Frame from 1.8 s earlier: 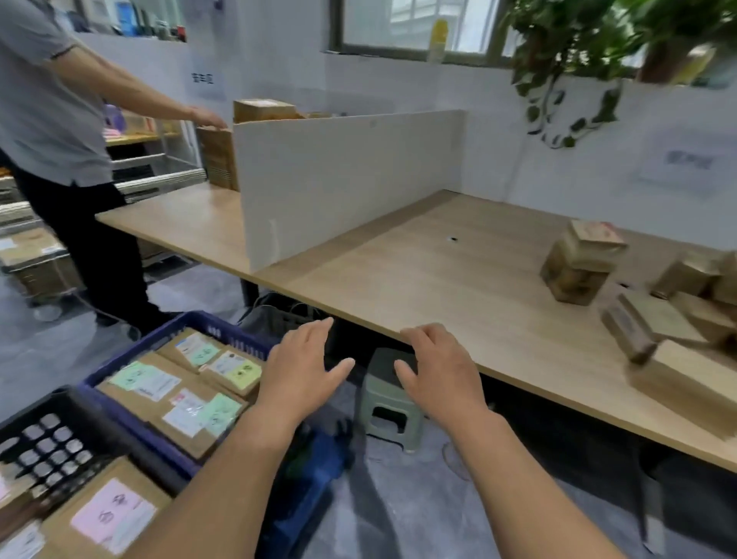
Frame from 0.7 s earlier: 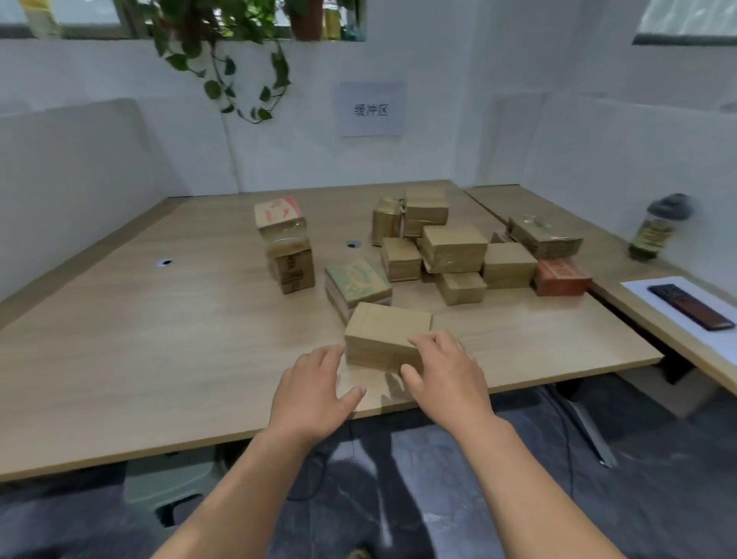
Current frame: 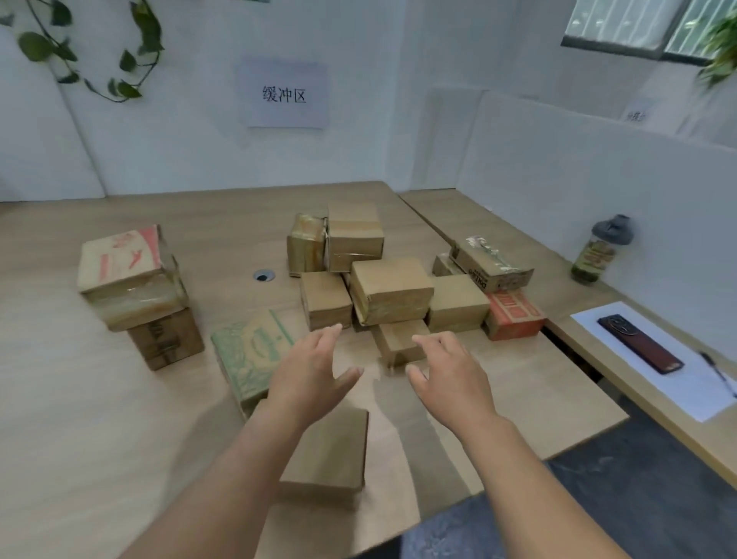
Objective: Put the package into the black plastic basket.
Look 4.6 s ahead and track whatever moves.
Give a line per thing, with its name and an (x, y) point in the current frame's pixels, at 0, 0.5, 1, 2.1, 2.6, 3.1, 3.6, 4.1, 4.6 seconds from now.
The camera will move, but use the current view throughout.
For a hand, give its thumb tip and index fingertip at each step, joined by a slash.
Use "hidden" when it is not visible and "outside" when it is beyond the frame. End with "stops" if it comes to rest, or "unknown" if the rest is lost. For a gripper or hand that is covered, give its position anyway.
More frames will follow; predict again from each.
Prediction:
small cardboard box with yellow note beside barcode label: (391, 289) (391, 289) (391, 286) (336, 281) (239, 348) outside hidden hidden hidden
left hand: (363, 359)/(339, 312) (385, 289)/(358, 266) (382, 289)/(349, 278) (325, 300)/(307, 284) (223, 393)/(193, 360) unknown
right hand: (410, 358)/(412, 329) (423, 280)/(431, 262) (414, 278)/(420, 283) (385, 289)/(351, 271) (292, 350)/(263, 314) outside unknown

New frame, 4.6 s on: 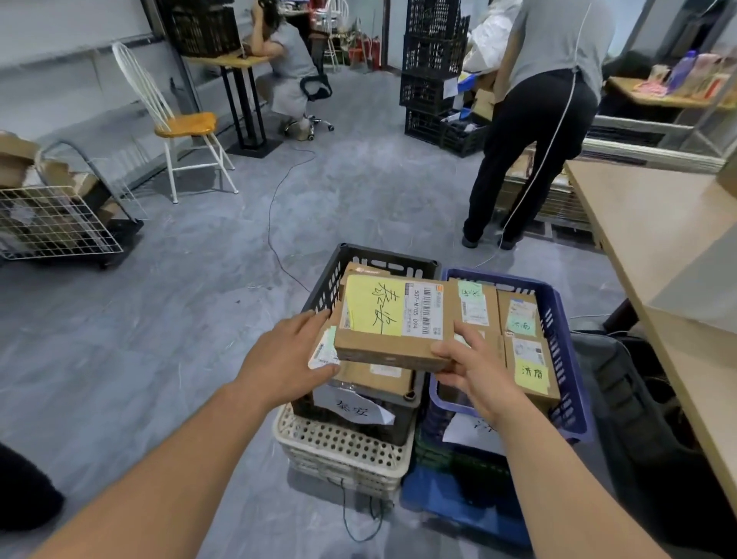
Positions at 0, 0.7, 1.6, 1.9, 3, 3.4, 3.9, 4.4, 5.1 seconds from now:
small cardboard box with yellow note beside barcode label: (394, 319) (362, 248) (350, 286) (348, 296) (352, 304) (352, 304) (352, 304) (352, 304) hidden
left hand: (340, 362)/(326, 301) (309, 265)/(307, 235) (337, 292)/(335, 270) (335, 291)/(335, 269) (335, 288)/(334, 267) (340, 287)/(338, 266) (363, 280)/(367, 256) (440, 326)/(449, 291) unknown
right hand: (431, 347)/(436, 320) (379, 264)/(388, 253) (363, 297)/(371, 295) (361, 307)/(365, 300) (376, 291)/(381, 282) (376, 290)/(390, 284) (403, 301)/(412, 294) (493, 348)/(518, 330) unknown

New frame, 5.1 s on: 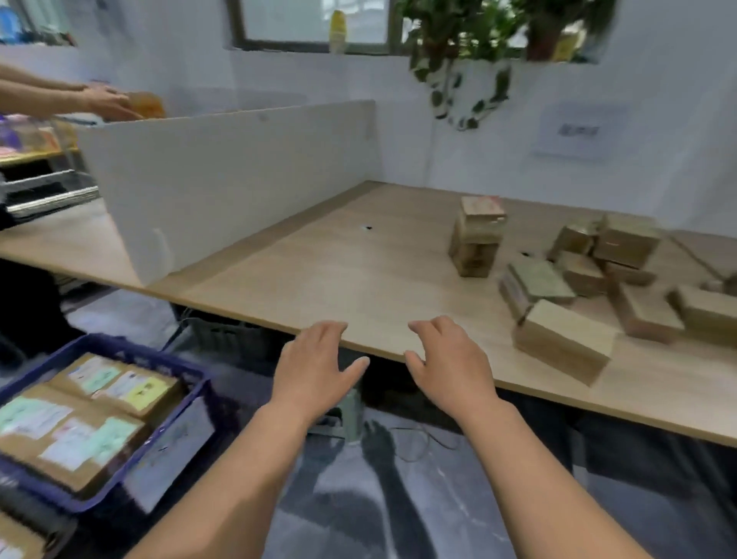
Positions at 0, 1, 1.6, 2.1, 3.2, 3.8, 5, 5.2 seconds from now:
cardboard box with yellow note and 0325 label: (628, 239) (628, 239) (628, 239) (628, 239) (606, 223) (584, 231) (499, 272) (469, 284)
left hand: (369, 350)/(347, 313) (554, 254)/(542, 231) (610, 245)/(594, 226) (643, 229)/(614, 217) (627, 220)/(615, 231) (579, 222)/(561, 230) (505, 308)/(465, 280) (477, 329)/(431, 301)
right hand: (407, 343)/(408, 312) (572, 255)/(577, 244) (639, 257)/(645, 245) (665, 239)/(672, 238) (647, 235)/(641, 232) (605, 249)/(611, 230) (556, 293)/(532, 268) (536, 300)/(496, 278)

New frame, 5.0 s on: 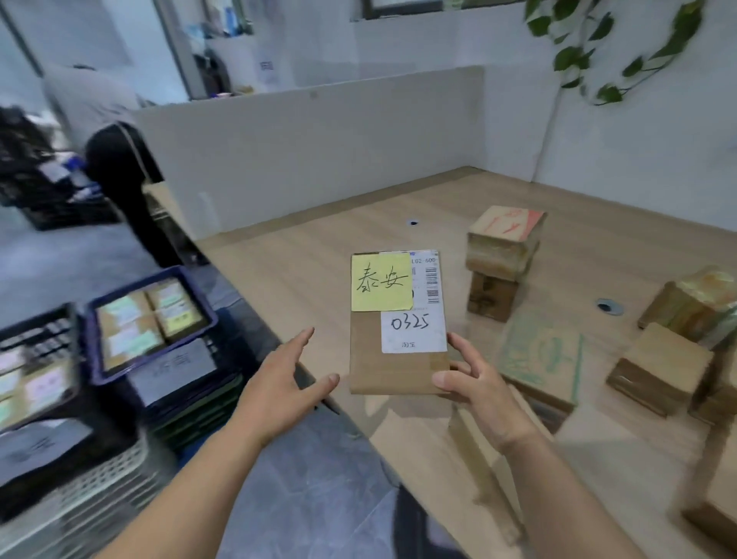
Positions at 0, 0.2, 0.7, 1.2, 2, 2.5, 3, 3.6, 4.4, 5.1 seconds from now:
cardboard box with yellow note and 0325 label: (398, 322) (327, 325) (119, 333) outside (14, 317) (34, 320) (30, 330) (63, 355) (60, 366) (60, 364)
left hand: (338, 373)/(311, 319) (267, 385)/(235, 331) (24, 413)/outside outside outside outside outside (24, 364)/(31, 357) (23, 355)/(28, 349) outside
right hand: (434, 382)/(437, 332) (359, 380)/(360, 329) (113, 378)/(137, 333) outside (7, 317)/(23, 303) (18, 316)/(42, 311) (12, 325)/(37, 320) (57, 350)/(67, 329) (54, 351)/(58, 350) (7, 306)/(24, 290)

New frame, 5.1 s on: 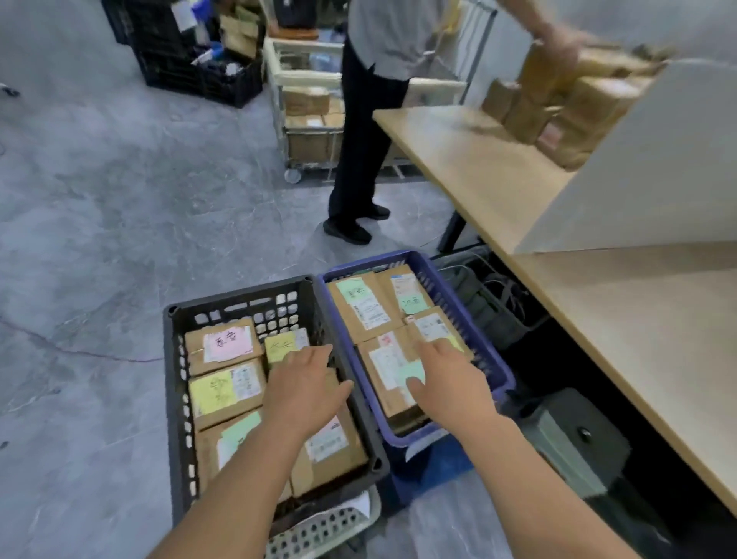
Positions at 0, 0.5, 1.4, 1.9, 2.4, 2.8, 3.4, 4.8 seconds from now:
left hand: (352, 374)/(331, 335) (645, 499)/(602, 410) outside outside outside outside outside unknown
right hand: (410, 369)/(413, 334) (735, 532)/outside unknown

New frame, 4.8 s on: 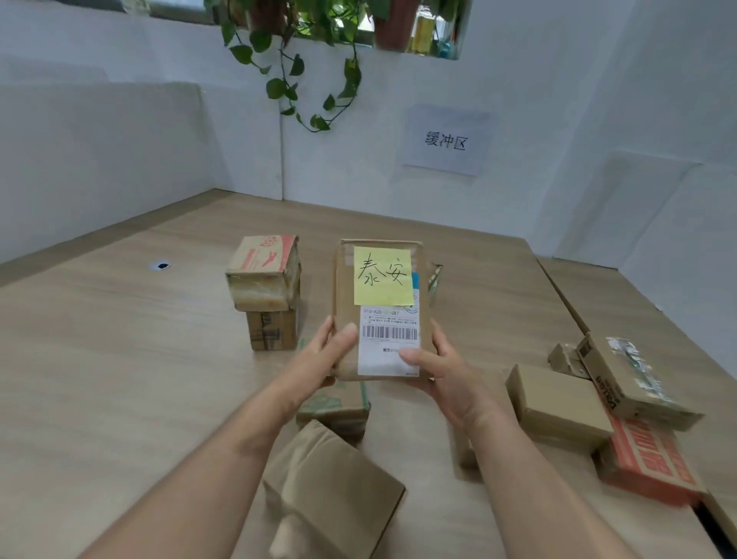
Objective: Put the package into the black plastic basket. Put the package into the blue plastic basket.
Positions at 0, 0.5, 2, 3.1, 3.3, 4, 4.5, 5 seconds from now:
cardboard box with round blue sticker and yellow note: (381, 310) (332, 346) hidden hidden hidden hidden outside outside
left hand: (361, 322)/(353, 313) (322, 408)/(315, 370) unknown
right hand: (396, 356)/(402, 314) (389, 417)/(385, 340) unknown

